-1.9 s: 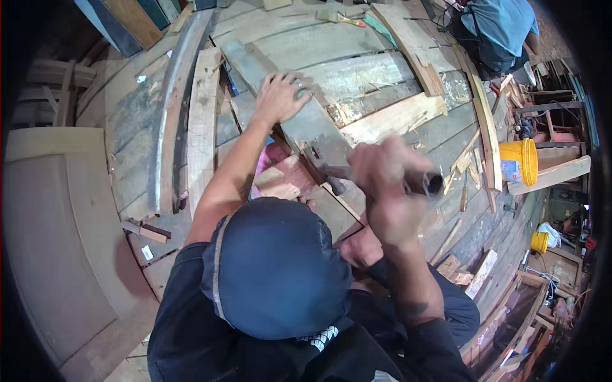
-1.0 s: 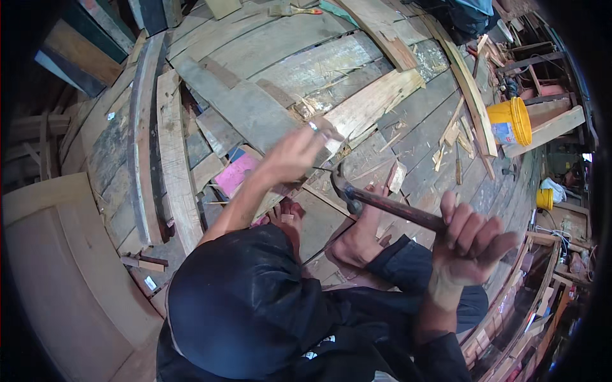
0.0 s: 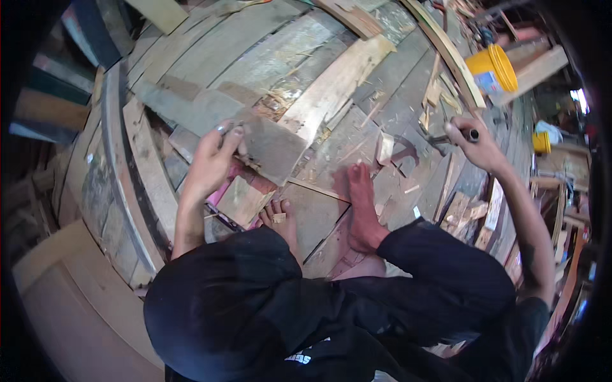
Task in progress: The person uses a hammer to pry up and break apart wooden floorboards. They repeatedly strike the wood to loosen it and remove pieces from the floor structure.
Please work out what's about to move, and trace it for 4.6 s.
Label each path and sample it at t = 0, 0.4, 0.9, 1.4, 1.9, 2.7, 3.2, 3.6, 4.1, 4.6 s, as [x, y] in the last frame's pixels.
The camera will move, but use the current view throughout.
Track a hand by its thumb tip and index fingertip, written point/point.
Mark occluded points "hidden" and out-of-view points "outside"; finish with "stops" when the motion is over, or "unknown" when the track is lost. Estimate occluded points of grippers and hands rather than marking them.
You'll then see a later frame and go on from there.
claw hammer: [449, 139] [430, 185] stops
grey notched wooden plank: [222, 122] [222, 122] [222, 122] [222, 122] [222, 122] [222, 122] [222, 122] [222, 122] [222, 122] [210, 138]
left hand: [240, 127]/[245, 130] [264, 79]/[266, 77] [281, 116]/[291, 103] [298, 131]/[305, 107] [305, 132]/[313, 115] [320, 151]/[324, 125] [287, 144]/[290, 134] [288, 149]/[292, 137] [284, 148]/[290, 135] [184, 151]/[190, 153]
right hand: [444, 126]/[455, 141] [390, 221]/[393, 212] [338, 181]/[344, 173] [338, 180]/[351, 168] [338, 182]/[346, 173] [368, 109]/[352, 111] [361, 95]/[367, 95] [381, 103]/[375, 103] [398, 124]/[397, 119] [417, 125]/[415, 123]

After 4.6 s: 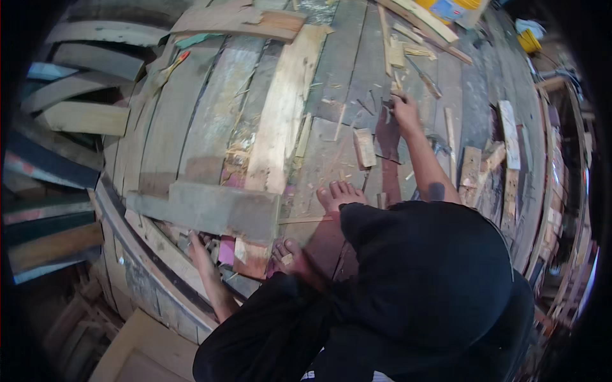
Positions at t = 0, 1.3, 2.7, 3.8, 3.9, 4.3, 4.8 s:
grey notched wooden plank: [206, 208] [185, 168] [263, 165] [244, 163] stops
small pale wood block: [364, 148] [364, 148] [364, 148] [361, 112] [357, 109] [353, 107] [353, 107]
left hand: [190, 231]/[197, 226] [199, 227]/[179, 206] [248, 228]/[222, 197] [224, 220]/[203, 198] [226, 221]/[204, 198] [231, 223]/[207, 198] [233, 225]/[208, 198]
right hand: [394, 96]/[392, 94] [358, 107]/[357, 105] [308, 141]/[305, 136] [358, 129]/[370, 104] [365, 126]/[379, 103] [386, 166]/[397, 142] [414, 162]/[427, 146]

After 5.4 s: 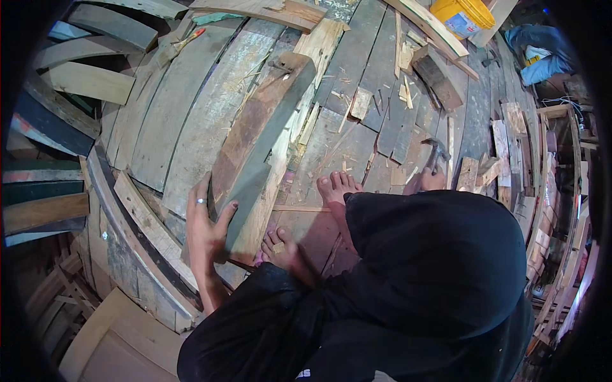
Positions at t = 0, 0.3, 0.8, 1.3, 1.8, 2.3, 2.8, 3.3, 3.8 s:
claw hammer: [433, 164] [429, 153] [400, 134] [394, 146] [396, 147] [365, 71] [295, 94] [298, 66] [329, 20]
grey notched wooden plank: [256, 145] [249, 145] [224, 139] [221, 144] [234, 141] [234, 149] [233, 148] stops
left hand: [232, 205]/[209, 175] [214, 189]/[199, 166] [228, 185]/[202, 151] [222, 183]/[199, 145] [217, 193]/[192, 159] [236, 189]/[201, 171] [238, 185]/[204, 170] stops
right hand: [424, 166]/[429, 166] [425, 151]/[422, 154] [402, 130]/[392, 124] [392, 143]/[386, 140] [396, 153]/[395, 158] [372, 95]/[372, 66] [305, 99]/[305, 79] [316, 78]/[318, 49] [331, 43]/[319, 48]

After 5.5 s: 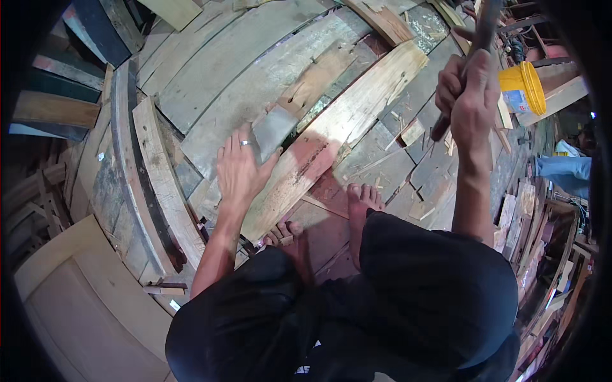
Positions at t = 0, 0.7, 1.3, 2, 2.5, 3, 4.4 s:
claw hammer: [481, 43] [526, 95] [507, 104] [378, 114] [486, 127] [501, 108] [382, 116]
grey notched wooden plank: [285, 115] [287, 121] [286, 124] stops
left hand: [275, 153]/[247, 123] [272, 164]/[245, 134] [271, 171]/[246, 141] [274, 171]/[250, 140] [275, 174]/[255, 140] [275, 172]/[254, 141] [271, 170]/[251, 144]
right hand: [480, 61]/[451, 41] [507, 109]/[470, 74] [478, 123]/[443, 107] [386, 128]/[378, 138] [447, 133]/[427, 120] [455, 121]/[430, 110] [388, 140]/[380, 153]

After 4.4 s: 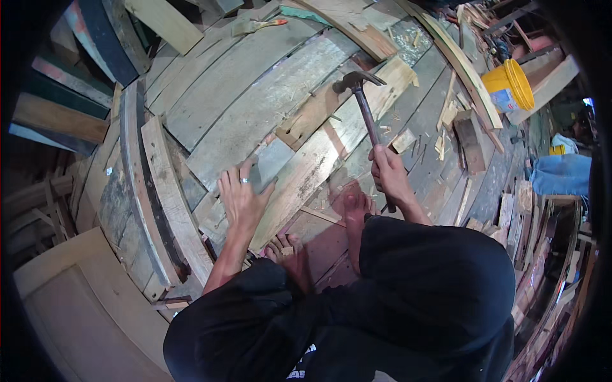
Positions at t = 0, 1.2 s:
claw hammer: [370, 127] [440, 170]
grey notched wooden plank: [284, 141] [300, 130]
left hand: [270, 182]/[251, 158] [266, 164]/[252, 144]
right hand: [377, 149]/[371, 162] [433, 182]/[444, 172]

